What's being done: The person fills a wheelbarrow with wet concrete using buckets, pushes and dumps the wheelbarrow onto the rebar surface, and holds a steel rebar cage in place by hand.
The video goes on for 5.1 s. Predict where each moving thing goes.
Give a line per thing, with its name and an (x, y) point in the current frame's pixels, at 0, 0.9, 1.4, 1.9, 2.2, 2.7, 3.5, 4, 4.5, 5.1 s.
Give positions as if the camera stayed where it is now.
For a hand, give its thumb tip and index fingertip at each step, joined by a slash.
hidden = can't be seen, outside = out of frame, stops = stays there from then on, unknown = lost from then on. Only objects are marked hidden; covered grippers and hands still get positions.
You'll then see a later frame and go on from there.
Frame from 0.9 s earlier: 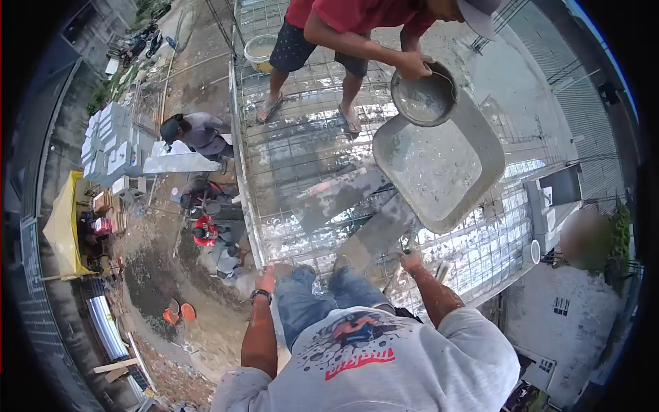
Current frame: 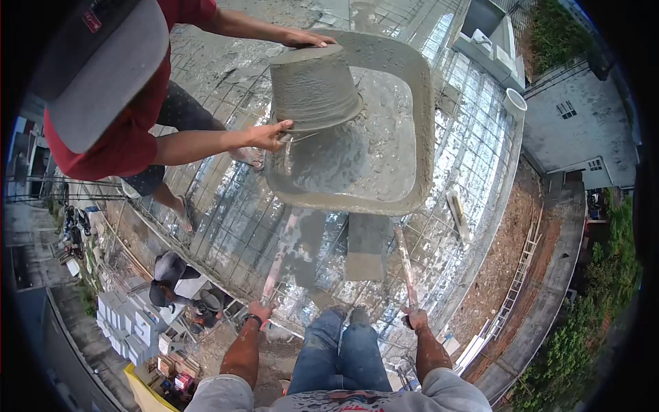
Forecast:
concrete-coated wheelbarrow with pink handles: (350, 144) (357, 82) (362, 26) outside outside outside outside outside hidden outside
left hand: (275, 306)/(261, 308) (247, 235)/(232, 239) (238, 118)/(228, 124) (288, 26)/(278, 32) outside outside unknown
right hand: (403, 308)/(405, 313) (399, 260)/(405, 271) (386, 156)/(389, 168) (413, 55)/(416, 63) (428, 8)/(433, 11) outside unknown

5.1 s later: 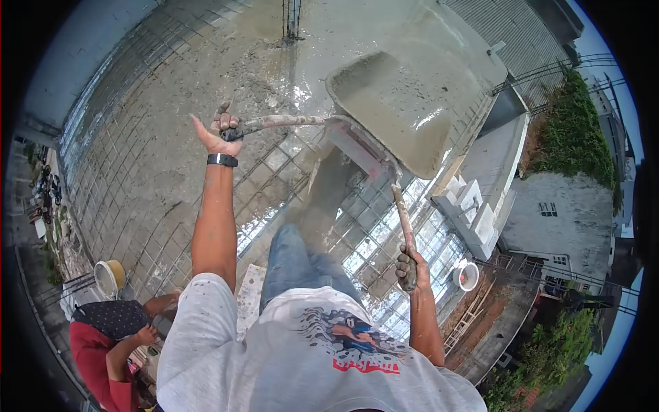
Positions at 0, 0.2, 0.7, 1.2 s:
concrete-coated wheelbarrow with pink handles: (383, 129) (346, 181) (258, 350) (262, 393)
left hand: (189, 116)/(228, 103) (150, 184)/(190, 163) (143, 347)/(163, 343) outside/(193, 409)
right hand: (414, 248)/(405, 247) (394, 295)/(388, 297) (331, 391)/(334, 391) outside

